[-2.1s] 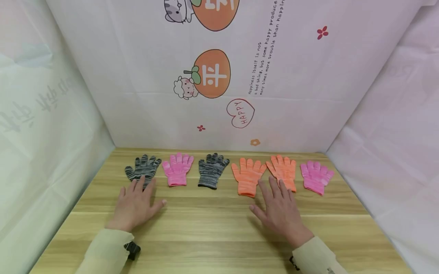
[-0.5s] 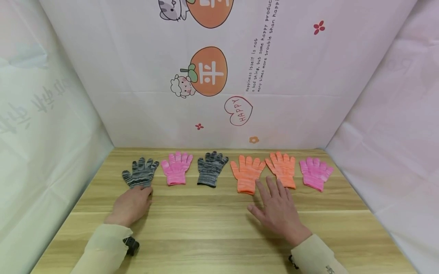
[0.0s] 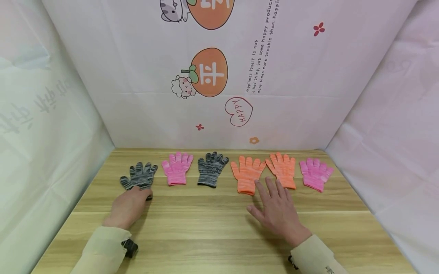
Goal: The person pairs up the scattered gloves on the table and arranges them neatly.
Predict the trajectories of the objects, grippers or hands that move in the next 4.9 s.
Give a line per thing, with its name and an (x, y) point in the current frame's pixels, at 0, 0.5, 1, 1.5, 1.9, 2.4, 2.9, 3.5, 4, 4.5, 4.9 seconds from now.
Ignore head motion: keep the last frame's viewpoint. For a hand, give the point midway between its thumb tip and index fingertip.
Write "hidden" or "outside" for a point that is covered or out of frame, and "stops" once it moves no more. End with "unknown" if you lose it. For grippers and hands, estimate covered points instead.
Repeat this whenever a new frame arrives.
gray striped knit glove: (140, 180) (139, 184) (137, 187) (136, 191) (140, 196) (149, 201) (161, 206) (176, 211) (188, 213) (200, 216) (207, 218)
left hand: (152, 197) (152, 200) (151, 200) (152, 200) (155, 205) (162, 209) (173, 217) (186, 224) (199, 228) (209, 232) (217, 237)
right hand: (257, 194) (255, 195) (253, 195) (249, 196) (246, 196) (240, 199) (235, 203) (227, 206) (222, 209) (222, 218) (225, 220)

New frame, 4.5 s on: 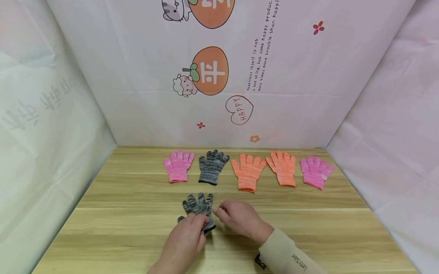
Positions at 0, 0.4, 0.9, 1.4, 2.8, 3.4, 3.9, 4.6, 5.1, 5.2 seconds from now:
gray striped knit glove: (200, 212) (207, 214) (211, 216) (216, 216) (226, 217) stops
left hand: (210, 227) (217, 232) (221, 234) (224, 237) (223, 230) stops
right hand: (223, 214) (226, 216) (229, 218) (234, 221) (243, 224) (236, 231) (237, 236) stops

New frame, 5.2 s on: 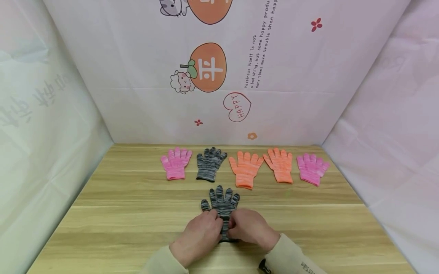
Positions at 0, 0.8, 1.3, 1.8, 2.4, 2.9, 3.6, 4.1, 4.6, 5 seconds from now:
right hand: (236, 233) (235, 195) (229, 180) (223, 174) (218, 174) (220, 176) (220, 176) (222, 176) (224, 173) (223, 171)

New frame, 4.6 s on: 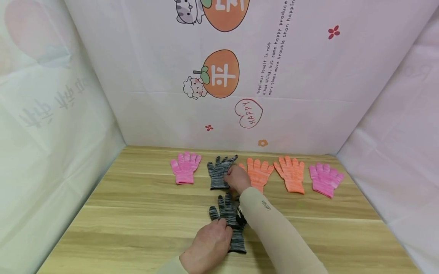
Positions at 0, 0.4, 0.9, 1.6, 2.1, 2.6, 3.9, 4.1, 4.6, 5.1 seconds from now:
gray striped knit glove: (220, 174) (222, 175) (224, 176) (228, 181) (231, 186) (232, 192) (229, 211) (229, 213) (230, 221) (232, 224)
left hand: (231, 237) (232, 240) (232, 241) (233, 241) (234, 237) (231, 232) (221, 211) (221, 210) (223, 213) (224, 218)
right hand: (233, 179) (232, 177) (234, 177) (238, 183) (240, 188) (242, 194) (241, 214) (240, 215) (242, 225) (244, 231)

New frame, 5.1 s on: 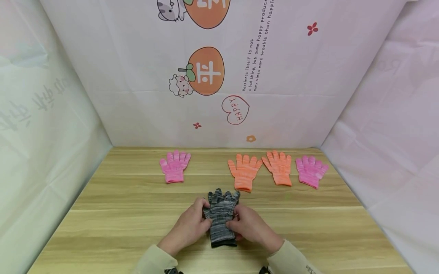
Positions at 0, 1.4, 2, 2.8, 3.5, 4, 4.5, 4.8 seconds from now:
left hand: (214, 214) (218, 222) (217, 222) (210, 206) (207, 199) (206, 205) stops
right hand: (233, 225) (236, 225) (227, 233) stops

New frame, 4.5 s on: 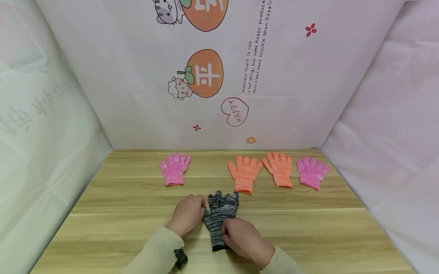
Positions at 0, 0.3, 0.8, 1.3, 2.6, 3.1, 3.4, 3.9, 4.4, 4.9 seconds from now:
left hand: (207, 208) (207, 208) (218, 195) (218, 196) (218, 195) (217, 202) (218, 203) (225, 228) (226, 237) (224, 235)
right hand: (228, 236) (228, 237) (228, 236) (228, 236) (228, 236) (229, 236) (229, 236) (229, 235) (236, 211) (227, 197)

